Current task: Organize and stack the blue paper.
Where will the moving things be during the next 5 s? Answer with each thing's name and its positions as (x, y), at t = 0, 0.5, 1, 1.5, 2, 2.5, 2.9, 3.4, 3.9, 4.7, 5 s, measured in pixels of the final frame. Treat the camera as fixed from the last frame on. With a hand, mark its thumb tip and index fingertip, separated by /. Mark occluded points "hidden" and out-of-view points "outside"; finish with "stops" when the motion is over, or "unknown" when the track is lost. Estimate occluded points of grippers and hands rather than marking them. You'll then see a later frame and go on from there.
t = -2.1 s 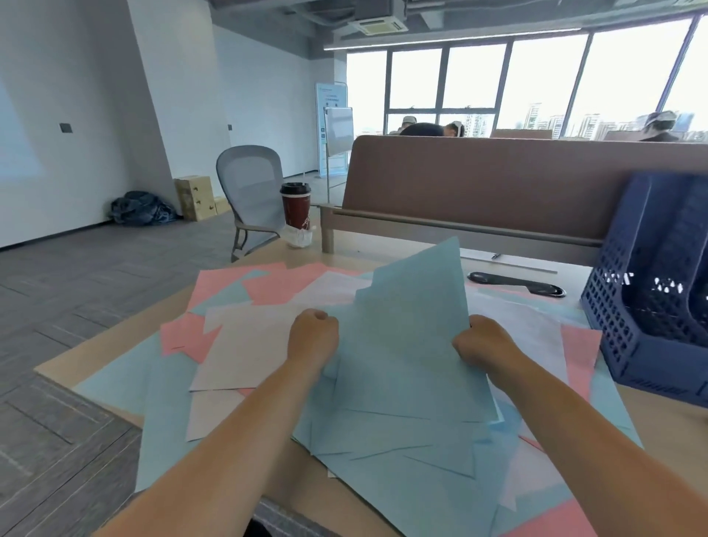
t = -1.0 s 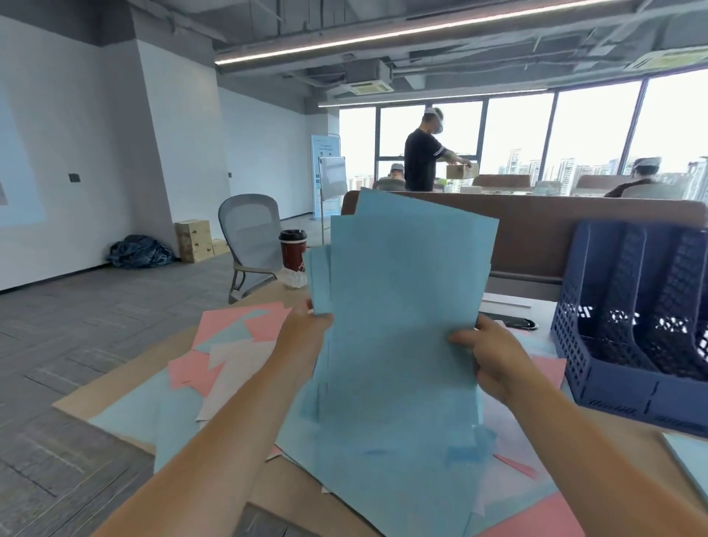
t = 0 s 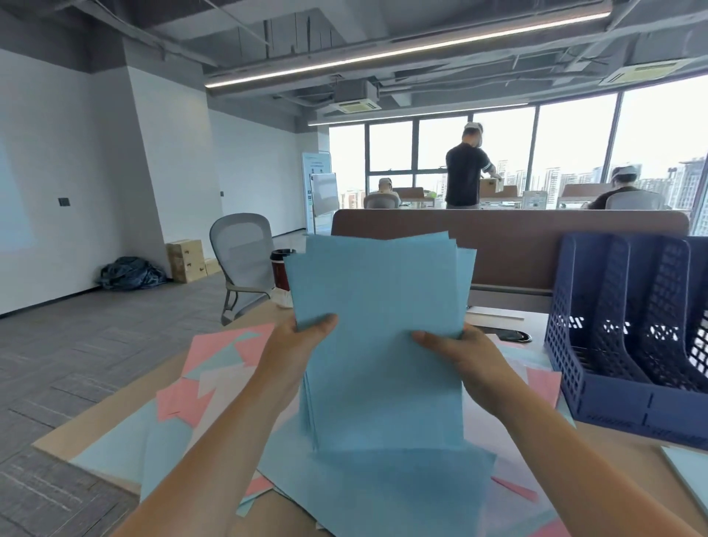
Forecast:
stack of blue paper sheets: (382, 341) (378, 307) (380, 447) (372, 456) (371, 408) (379, 427) (388, 326) (387, 362) (386, 355) (664, 402) outside
left hand: (336, 323)/(337, 316) (337, 318)/(334, 311) (320, 448)/(326, 461) (314, 458)/(324, 461) (309, 449)/(309, 450) (318, 431)/(331, 416) (336, 331)/(334, 314) (347, 343)/(340, 323) (362, 374)/(362, 369) outside outside
right hand: (415, 337)/(412, 329) (417, 343)/(411, 338) (417, 428)/(417, 427) (414, 430)/(413, 426) (437, 403)/(437, 403) (435, 423)/(432, 409) (441, 359)/(431, 341) (432, 360)/(431, 344) (426, 382)/(421, 379) outside outside

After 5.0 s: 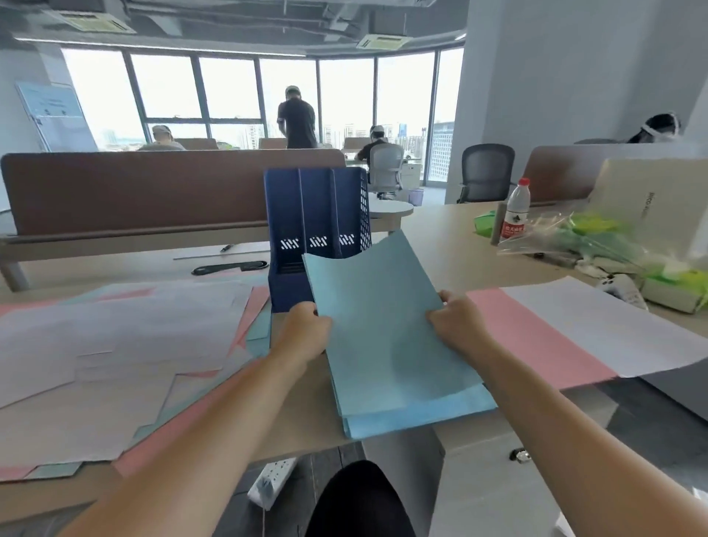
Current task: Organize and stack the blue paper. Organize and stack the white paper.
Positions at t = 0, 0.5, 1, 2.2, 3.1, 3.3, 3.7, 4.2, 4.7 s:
stack of blue paper sheets: (385, 330) (398, 362) (301, 320) stops
stack of white paper sheets: (111, 354) (111, 354) (111, 354) (43, 377) (52, 363) (56, 360) (53, 357) (32, 363) (24, 367)
left hand: (326, 324)/(328, 327) (341, 350)/(337, 354) (344, 327)/(344, 325) (70, 379)/(59, 377) (69, 359)/(79, 354) (77, 362)/(76, 357) (45, 363)/(50, 356) (12, 366)/(15, 363) outside
right hand: (434, 319)/(424, 311) (450, 347)/(442, 345) (409, 325)/(415, 316) (96, 358)/(137, 342) (119, 329)/(165, 321) (113, 333)/(150, 321) (100, 322)/(133, 311) (76, 341)/(117, 326) (75, 341)/(121, 329)

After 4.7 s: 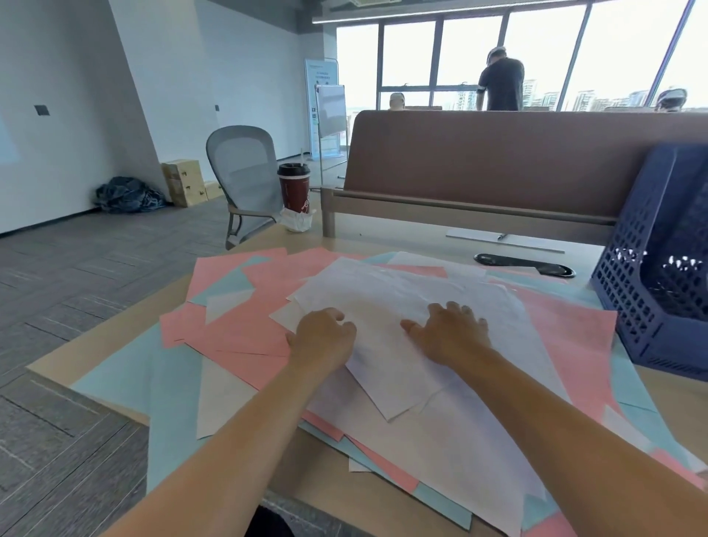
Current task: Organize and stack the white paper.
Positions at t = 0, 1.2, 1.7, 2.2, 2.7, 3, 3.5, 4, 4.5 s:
stack of white paper sheets: (393, 343) (382, 320) (379, 325) (395, 323) (392, 324) (408, 331) (439, 373) (458, 379) (479, 374)
left hand: (348, 324)/(343, 313) (341, 303)/(340, 295) (324, 299)/(304, 293) (349, 314)/(343, 312) (348, 314)/(343, 310) (352, 313)/(356, 296) (376, 344)/(380, 343) (406, 335)/(401, 332) (418, 325)/(409, 326)
right hand: (406, 317)/(434, 313) (434, 293)/(428, 294) (428, 299)/(428, 287) (447, 312)/(442, 308) (446, 311)/(441, 305) (442, 309)/(464, 322) (459, 320)/(498, 319) (478, 324)/(513, 324) (517, 325)/(527, 337)

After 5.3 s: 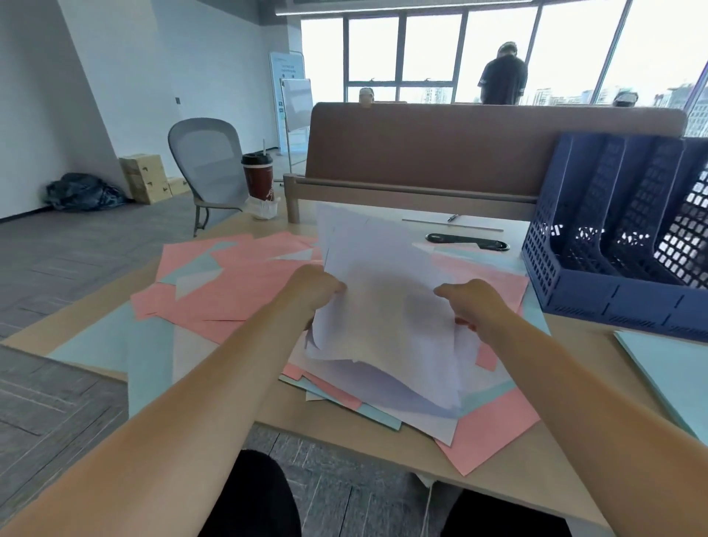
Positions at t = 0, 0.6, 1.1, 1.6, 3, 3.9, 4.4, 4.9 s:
stack of white paper sheets: (385, 310) (371, 345) (373, 351) (386, 360) (374, 362) (385, 370) (375, 335) (379, 278)
left hand: (342, 287)/(334, 286) (314, 317)/(311, 315) (314, 322)/(321, 305) (321, 335)/(329, 316) (286, 348)/(292, 343) (311, 359)/(317, 365) (302, 360)/(307, 355) (316, 288)/(310, 277)
right hand: (435, 291)/(448, 302) (431, 323)/(431, 326) (431, 335)/(438, 342) (458, 320)/(467, 322) (490, 355)/(491, 330) (455, 368)/(462, 369) (447, 372)/(455, 364) (459, 343)/(459, 332)

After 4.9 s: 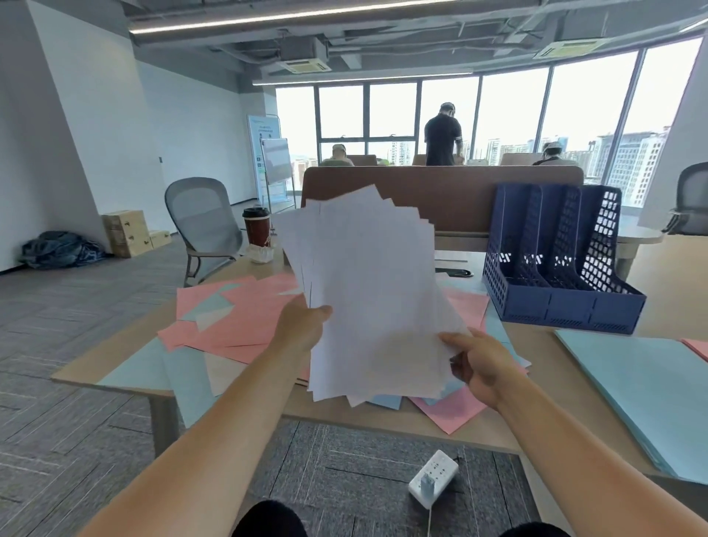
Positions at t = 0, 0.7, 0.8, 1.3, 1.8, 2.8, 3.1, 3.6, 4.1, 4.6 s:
stack of white paper sheets: (374, 297) (379, 266) (378, 279) (375, 285) (385, 282) (403, 277) (528, 273) outside outside outside
left hand: (329, 306)/(322, 299) (346, 256)/(339, 249) (353, 255)/(340, 241) (352, 280)/(347, 276) (365, 299)/(359, 295) (371, 319)/(375, 317) (460, 317)/(470, 314) outside outside outside
right hand: (437, 340)/(436, 333) (426, 274)/(426, 264) (416, 274)/(421, 261) (404, 294)/(403, 294) (410, 307)/(411, 307) (437, 321)/(440, 322) (551, 328)/(550, 327) outside outside outside

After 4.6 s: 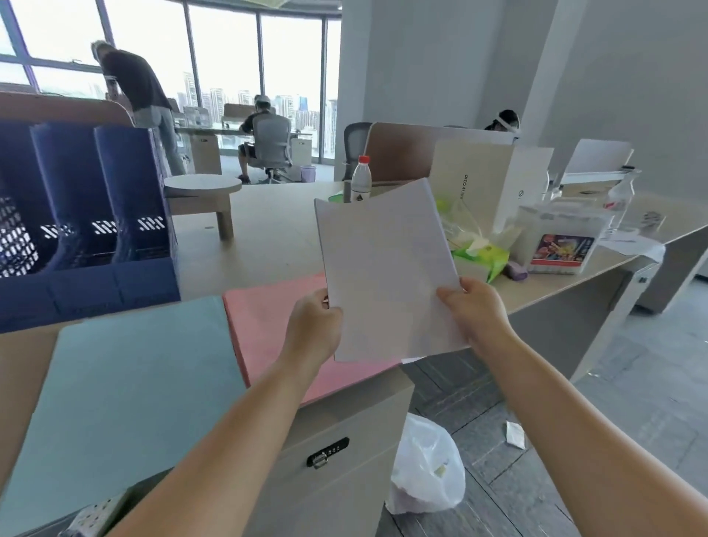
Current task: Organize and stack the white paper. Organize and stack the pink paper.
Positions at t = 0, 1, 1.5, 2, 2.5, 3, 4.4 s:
stack of white paper sheets: (391, 277) (434, 296) (443, 300) (443, 300) (443, 300) hidden hidden
left hand: (336, 311)/(353, 307) (375, 312)/(366, 302) (393, 300)/(388, 294) (291, 279)/(304, 284) outside outside outside
right hand: (441, 287)/(440, 287) (445, 291)/(448, 294) (451, 281)/(453, 273) (319, 270)/(319, 265) outside outside outside

